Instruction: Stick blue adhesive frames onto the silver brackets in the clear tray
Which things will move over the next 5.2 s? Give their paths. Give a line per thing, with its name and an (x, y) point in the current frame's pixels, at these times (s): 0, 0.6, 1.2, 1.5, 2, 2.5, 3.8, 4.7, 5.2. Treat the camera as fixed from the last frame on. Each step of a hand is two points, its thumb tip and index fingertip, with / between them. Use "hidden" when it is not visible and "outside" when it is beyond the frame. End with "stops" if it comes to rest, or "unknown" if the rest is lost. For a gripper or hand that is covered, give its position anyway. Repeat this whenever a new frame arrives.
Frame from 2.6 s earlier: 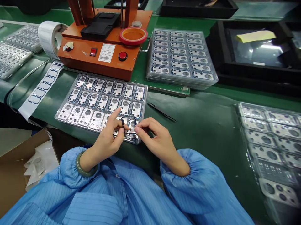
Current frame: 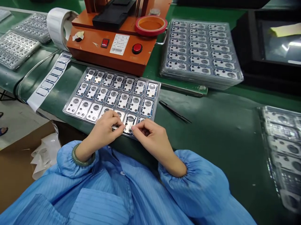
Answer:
blue adhesive frame: (130, 123) (130, 123) (130, 123) (130, 123) (130, 123) (131, 124) (136, 117) (137, 117) (135, 120)
silver bracket: (130, 124) (130, 124) (130, 124) (130, 124) (130, 124) (130, 124) (136, 117) (137, 117) (135, 120)
left hand: (123, 125)/(122, 128) (123, 126)/(123, 128) (123, 126)/(123, 128) (123, 127)/(122, 128) (123, 127)/(123, 127) (123, 127)/(123, 127) (129, 125)/(127, 124) (134, 125)/(131, 119) (130, 125)/(133, 121)
right hand: (134, 127)/(135, 133) (133, 127)/(135, 134) (132, 127)/(134, 133) (133, 128)/(134, 133) (135, 130)/(134, 133) (135, 130)/(135, 133) (140, 128)/(141, 127) (141, 128)/(142, 127) (139, 129)/(140, 130)

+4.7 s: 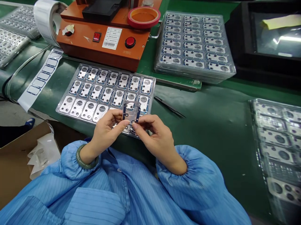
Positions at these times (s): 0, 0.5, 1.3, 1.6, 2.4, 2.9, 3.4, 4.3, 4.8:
blue adhesive frame: (131, 113) (129, 116) (128, 118) (125, 120) (121, 122) (122, 123) (123, 124) (123, 125) (128, 130)
silver bracket: (131, 113) (129, 116) (128, 118) (125, 120) (121, 122) (122, 123) (123, 123) (123, 125) (128, 130)
left hand: (128, 121)/(125, 115) (124, 121)/(127, 118) (120, 119)/(123, 120) (117, 116)/(121, 116) (112, 117)/(117, 118) (115, 117)/(120, 115) (116, 115)/(121, 116) (117, 116)/(121, 118) (123, 121)/(127, 123)
right hand: (135, 124)/(136, 123) (133, 125)/(134, 126) (131, 128)/(133, 126) (130, 129)/(131, 128) (127, 132)/(128, 131) (129, 132)/(129, 132) (133, 134)/(127, 131) (128, 131)/(130, 139) (134, 126)/(137, 134)

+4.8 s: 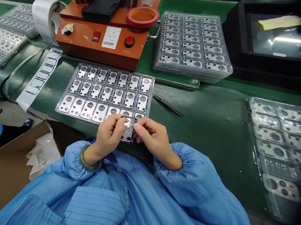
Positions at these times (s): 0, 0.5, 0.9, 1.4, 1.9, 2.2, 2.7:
blue adhesive frame: (128, 129) (133, 135) (133, 135) (130, 132) (125, 135) (125, 133) (122, 120)
silver bracket: (128, 129) (133, 135) (133, 135) (130, 132) (125, 135) (125, 133) (122, 120)
left hand: (123, 120)/(127, 122) (129, 126)/(131, 130) (131, 127)/(133, 130) (125, 122)/(129, 125) (124, 126)/(125, 129) (123, 122)/(127, 122) (116, 112)/(118, 109)
right hand: (134, 124)/(137, 132) (136, 122)/(140, 131) (133, 122)/(139, 131) (132, 126)/(138, 133) (128, 131)/(136, 137) (128, 128)/(135, 135) (127, 133)/(129, 137)

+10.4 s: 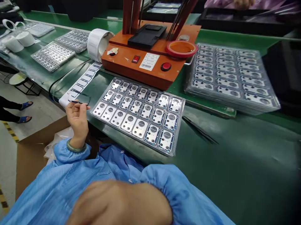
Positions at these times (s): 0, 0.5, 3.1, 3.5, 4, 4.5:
blue adhesive frame: (80, 98) (128, 112) (135, 124) (142, 124) (142, 126) (143, 127)
left hand: (84, 105)/(77, 102) (125, 120)/(122, 112) (128, 122)/(126, 123) (132, 118)/(132, 119) (136, 127)/(137, 128) (137, 128)/(137, 130)
right hand: outside (145, 120)/(142, 118) (139, 134)/(138, 135) (149, 126)/(147, 130) (148, 132)/(147, 137) (146, 134)/(145, 140)

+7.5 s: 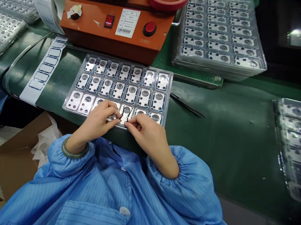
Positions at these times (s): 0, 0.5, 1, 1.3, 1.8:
blue adhesive frame: (126, 114) (127, 111) (126, 107) stops
silver bracket: (125, 115) (127, 111) (126, 107) stops
left hand: (118, 119)/(119, 118) (119, 117)/(119, 114) (120, 117)/(115, 107) (119, 118)/(115, 102) (118, 115)/(117, 109)
right hand: (128, 123)/(130, 126) (132, 121)/(131, 122) (133, 120)/(130, 120) (132, 121)/(130, 121) (130, 122)/(129, 123)

